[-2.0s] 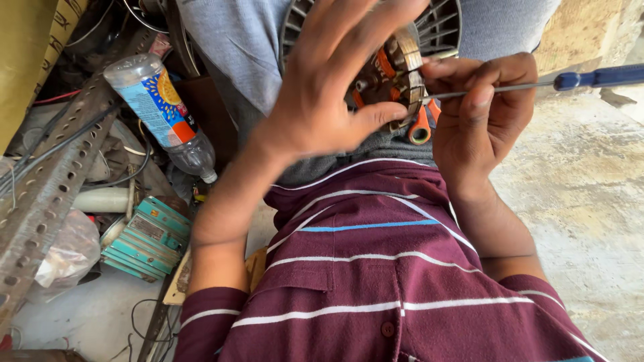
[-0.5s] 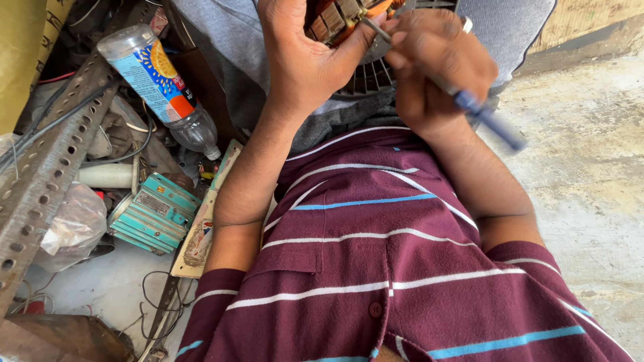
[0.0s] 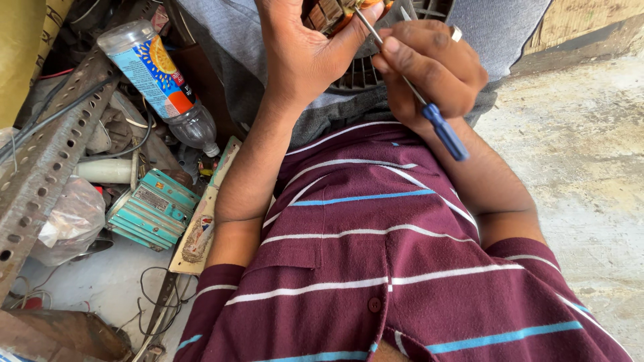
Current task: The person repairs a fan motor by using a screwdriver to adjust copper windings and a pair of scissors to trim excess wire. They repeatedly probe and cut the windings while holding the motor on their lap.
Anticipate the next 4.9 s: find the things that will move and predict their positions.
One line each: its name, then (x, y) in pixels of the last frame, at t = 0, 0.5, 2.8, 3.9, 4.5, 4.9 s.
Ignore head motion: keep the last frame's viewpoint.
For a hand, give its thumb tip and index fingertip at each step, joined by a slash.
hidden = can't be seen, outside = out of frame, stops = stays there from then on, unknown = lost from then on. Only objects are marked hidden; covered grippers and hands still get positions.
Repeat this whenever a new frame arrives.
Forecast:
fan motor stator with copper windings and shaft: (340, 12) (345, 17) (339, 21) (345, 51) (349, 67) (344, 60)
blue-handled screwdriver: (415, 93) (425, 91) (524, 29) (486, 29) (470, 49) (449, 53)
left hand: (377, 12)/outside (369, 26)/outside (365, 22)/outside (349, 112)/(334, 34) (345, 126)/(336, 79) (349, 119)/(339, 82)
right hand: (373, 48)/(387, 42) (383, 49)/(398, 43) (443, 14)/(448, 15) (472, 33)/(427, 25) (464, 64)/(424, 63) (379, 76)/(383, 93)

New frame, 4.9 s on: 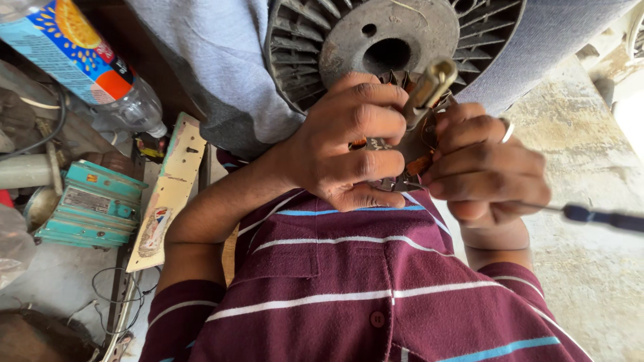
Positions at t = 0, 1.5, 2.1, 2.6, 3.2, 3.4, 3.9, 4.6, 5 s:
fan motor stator with copper windings and shaft: (402, 139) (410, 138) (412, 139) (419, 137) (413, 135) (420, 133) (448, 156) (444, 153) (441, 154)
blue-handled screwdriver: (553, 209) (514, 253) (557, 229) (599, 205) (581, 188) (581, 187) (585, 145) (575, 178) (546, 180)
left hand: (403, 211)/(393, 162) (394, 213)/(389, 165) (406, 208)/(394, 161) (403, 209)/(393, 156) (390, 203)/(385, 150) (400, 198)/(397, 145) (449, 225)/(445, 148) (443, 209)/(438, 147) (440, 209)/(436, 149)
right hand: (469, 209)/(443, 187) (419, 237)/(415, 205) (421, 194)/(423, 194) (504, 216)/(470, 193) (496, 220)/(475, 192) (502, 213)/(480, 191) (518, 175)/(477, 154) (485, 186)/(474, 162) (462, 189)/(456, 170)

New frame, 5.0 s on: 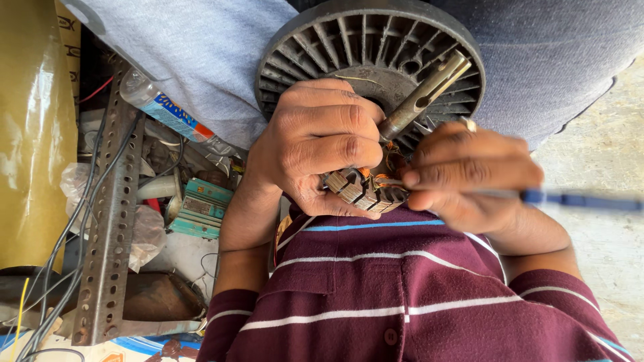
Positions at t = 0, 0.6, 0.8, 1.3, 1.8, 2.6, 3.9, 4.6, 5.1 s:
blue-handled screwdriver: (513, 195) (498, 175) (501, 178) (522, 204) (514, 176) (508, 187) (517, 244) (527, 166) (535, 152)
right hand: (410, 202)/(409, 183) (422, 203)/(418, 181) (423, 205)/(419, 184) (408, 198)/(416, 182) (414, 197)/(414, 180) (411, 197)/(419, 182) (412, 215)/(410, 207) (414, 188)/(415, 173) (507, 116)/(520, 135)

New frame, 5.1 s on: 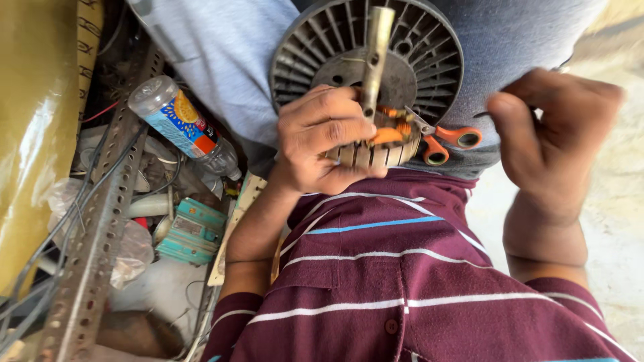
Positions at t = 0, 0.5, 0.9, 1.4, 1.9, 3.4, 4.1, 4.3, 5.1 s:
fan motor stator with copper windings and shaft: (374, 133) (354, 104) (354, 104) (354, 104) (354, 104) (348, 111) (359, 101) (362, 102) (364, 96)
blue-handled screwdriver: (503, 111) (422, 58) (422, 58) (422, 58) (422, 58) (495, 150) (395, 209) (389, 209) (373, 211)
left hand: (389, 174)/(373, 127) (346, 185)/(299, 116) outside outside outside (355, 118)/(334, 89) (363, 115)/(345, 86) (366, 115)/(349, 85) (367, 102)/(354, 82)
right hand: (479, 89)/(491, 110) (432, 98)/(461, 111) (419, 100)/(457, 92) (432, 93)/(465, 85) (438, 98)/(461, 89) (464, 98)/(472, 93) (379, 144)/(384, 152) (380, 140)/(382, 150) (377, 149)/(375, 151)

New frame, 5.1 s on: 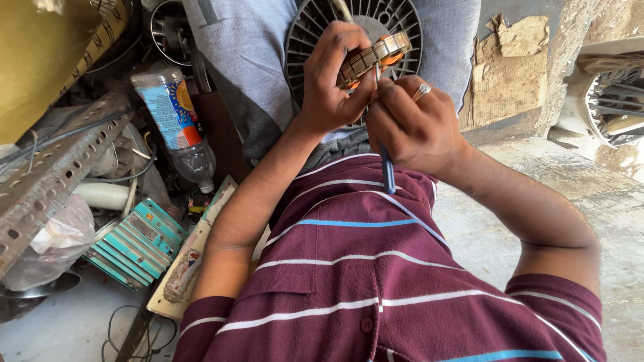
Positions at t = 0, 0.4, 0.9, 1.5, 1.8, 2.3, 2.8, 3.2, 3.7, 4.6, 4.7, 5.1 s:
fan motor stator with copper windings and shaft: (373, 58) (369, 59) (367, 59) (354, 62) (365, 59) (370, 47) (366, 46) (366, 46) (365, 50) (361, 39) (361, 38) (372, 68)
blue-handled screwdriver: (383, 139) (409, 121) (384, 138) (398, 99) (538, 82) (508, 23) (479, 43) (445, 68) (442, 48) (437, 42) (438, 40) (440, 30)
left hand: (374, 65)/(366, 48) (370, 65)/(362, 49) (371, 63)/(357, 48) (372, 67)/(356, 51) (373, 65)/(364, 55) (372, 64)/(370, 44) (379, 59)/(370, 44) (379, 56)/(364, 57) (381, 57)/(367, 62) unknown
right hand: (378, 108)/(380, 103) (383, 91)/(388, 93) (373, 105)/(376, 105) (369, 84)/(381, 82) (458, 78)/(466, 59) (596, 31)/(522, 26) (562, 47)/(457, 66) (501, 87)/(428, 74) (486, 60)/(430, 59) (493, 27)/(429, 55) (507, 8)/(440, 44) outside/(510, 22)

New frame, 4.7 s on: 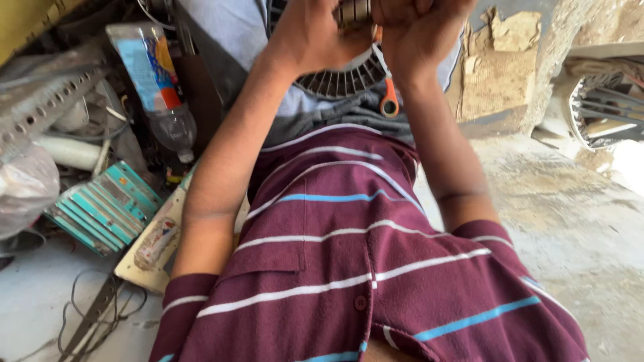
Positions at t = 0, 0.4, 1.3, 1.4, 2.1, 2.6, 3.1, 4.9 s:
fan motor stator with copper windings and shaft: (354, 12) (364, 35) (363, 26) (364, 26) (365, 41) (367, 41) (363, 36) hidden
blue-handled screwdriver: (433, 16) (442, 18) (464, 23) (468, 24) (455, 38) (473, 38) (441, 19) (464, 46)
left hand: (371, 38)/(364, 14) (368, 44)/(367, 25) (369, 39)/(373, 32) (367, 40)/(372, 34) (372, 59)/(376, 34) stops
right hand: outside/(432, 21) outside/(497, 7) (500, 3)/(474, 32) outside/(460, 35) (495, 30)/(431, 51) (490, 20)/(475, 58) (484, 2)/(421, 34) (495, 54)/(476, 38)

